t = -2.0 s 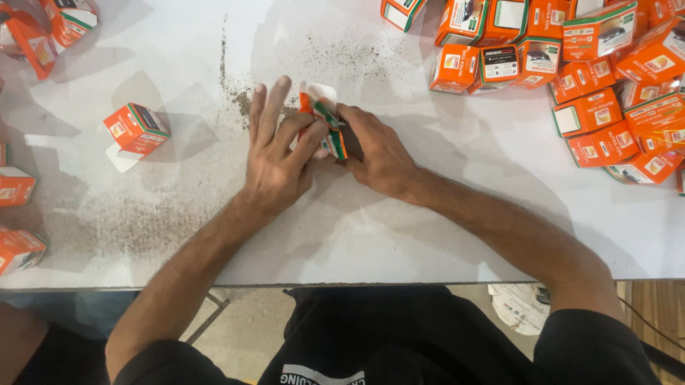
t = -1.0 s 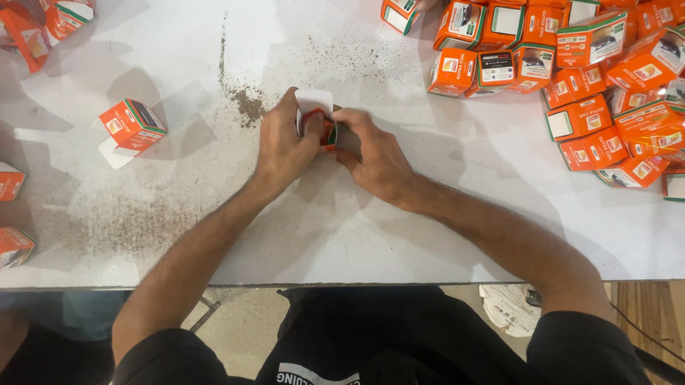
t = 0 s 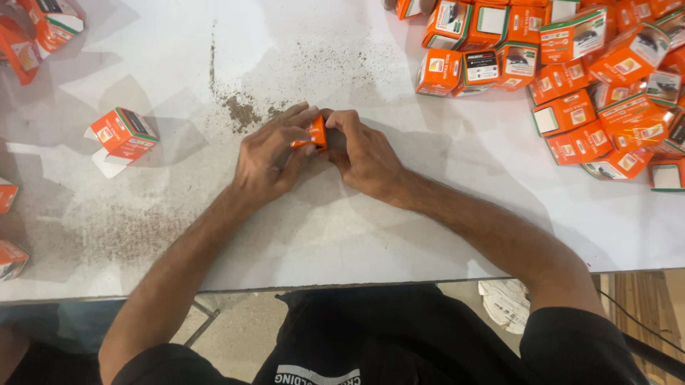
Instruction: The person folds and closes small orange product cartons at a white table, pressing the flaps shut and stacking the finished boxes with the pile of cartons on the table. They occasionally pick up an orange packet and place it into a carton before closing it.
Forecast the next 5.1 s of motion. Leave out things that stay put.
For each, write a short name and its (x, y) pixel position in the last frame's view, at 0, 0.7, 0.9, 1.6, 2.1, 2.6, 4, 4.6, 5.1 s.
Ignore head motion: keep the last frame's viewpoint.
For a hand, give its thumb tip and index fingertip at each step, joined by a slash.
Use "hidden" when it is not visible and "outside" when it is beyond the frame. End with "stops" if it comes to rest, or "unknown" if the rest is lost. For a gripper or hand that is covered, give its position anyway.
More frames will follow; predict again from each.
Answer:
small orange carton: (311, 134) (377, 44) outside outside hidden hidden hidden hidden hidden
small orange carton: (123, 134) (123, 134) (130, 132) (289, 131) (329, 146) (315, 141) (324, 142) (348, 92) hidden
orange plastic packet: (15, 48) (15, 48) (15, 48) (84, 46) (318, 156) (320, 145) hidden hidden hidden
crumpled orange carton: (56, 26) (56, 26) (56, 26) (111, 35) (215, 61) stops
left hand: (317, 145)/(310, 134) (256, 132)/(239, 104) (170, 139)/(114, 110) (97, 72)/(77, 34) (311, 167)/(306, 162) (315, 146)/(312, 134) (319, 161)/(319, 147) (315, 135)/(319, 107) unknown
right hand: (329, 154)/(334, 123) (348, 100)/(353, 60) (323, 133)/(331, 80) (307, 158)/(304, 113) (332, 171)/(332, 136) (328, 169)/(326, 127) (341, 162)/(341, 135) (358, 128)/(360, 81) (358, 121)/(390, 68)

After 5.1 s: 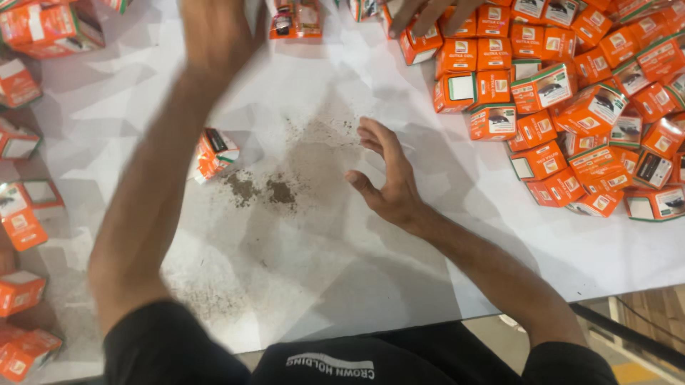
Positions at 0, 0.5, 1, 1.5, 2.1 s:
small orange carton: hidden (344, 161) (346, 184) (335, 169) (323, 173)
orange plastic packet: (295, 20) (316, 23) (333, 187) (333, 177) (322, 175)
right hand: (349, 174)/(373, 122) (340, 181)/(346, 139) (341, 198)/(340, 163) (344, 196)/(343, 159) (337, 196)/(340, 154)

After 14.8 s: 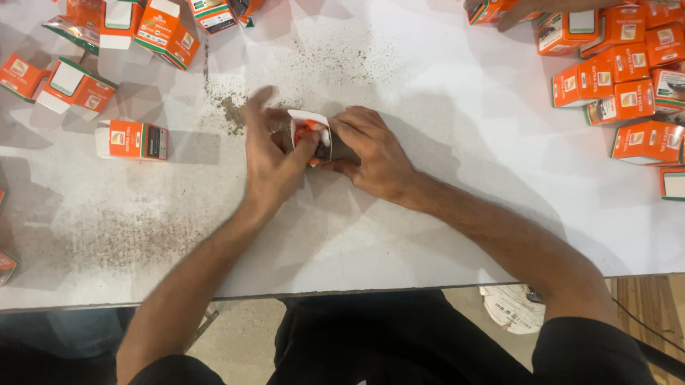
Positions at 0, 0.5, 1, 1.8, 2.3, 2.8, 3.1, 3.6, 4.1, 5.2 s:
small orange carton: (311, 137) (309, 136) (313, 138) (322, 142) (422, 6) (422, 6) hidden hidden hidden hidden
small orange carton: (137, 140) (137, 140) (137, 140) (137, 140) (147, 138) (340, 106) (335, 120) (337, 131) (324, 122) (328, 129)
orange plastic packet: hidden hidden hidden hidden hidden hidden (281, 86) (329, 129) (321, 127) hidden
left hand: (307, 137)/(293, 113) (309, 143)/(304, 126) (292, 134)/(302, 129) (326, 161)/(316, 152) (201, 147)/(161, 117) (265, 18)/outside (283, 108)/(283, 88) (336, 140)/(338, 117) (317, 117)/(323, 108) (333, 145)/(327, 134)
right hand: (328, 170)/(325, 124) (328, 165)/(329, 112) (329, 162)/(319, 134) (338, 158)/(344, 127) (325, 150)/(348, 77) (338, 134)/(349, 83) (335, 149)/(338, 105) (333, 156)/(331, 111) (330, 158)/(334, 116) (335, 149)/(349, 107)

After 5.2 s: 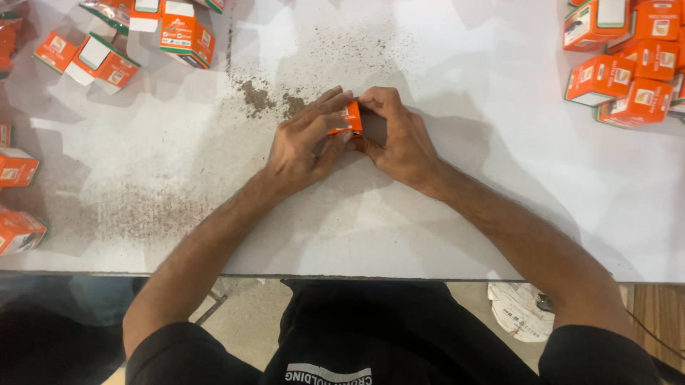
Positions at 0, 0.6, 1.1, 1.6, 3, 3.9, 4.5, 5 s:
small orange carton: (345, 119) (344, 121) outside outside outside hidden hidden hidden
small orange carton: (187, 37) (187, 37) (338, 96) (363, 93) (344, 113) (348, 110) outside outside
small orange carton: hidden hidden (219, 3) (219, 3) (219, 3) (219, 3) (385, 92) (361, 96)
left hand: (349, 135)/(343, 124) (322, 135)/(322, 112) (324, 108)/(307, 77) unknown
right hand: (350, 139)/(366, 97) (351, 131)/(353, 106) (358, 117)/(373, 62) (357, 120)/(372, 66) (353, 135)/(349, 105) (353, 131)/(355, 117) (372, 91)/(398, 36) (355, 124)/(366, 73)

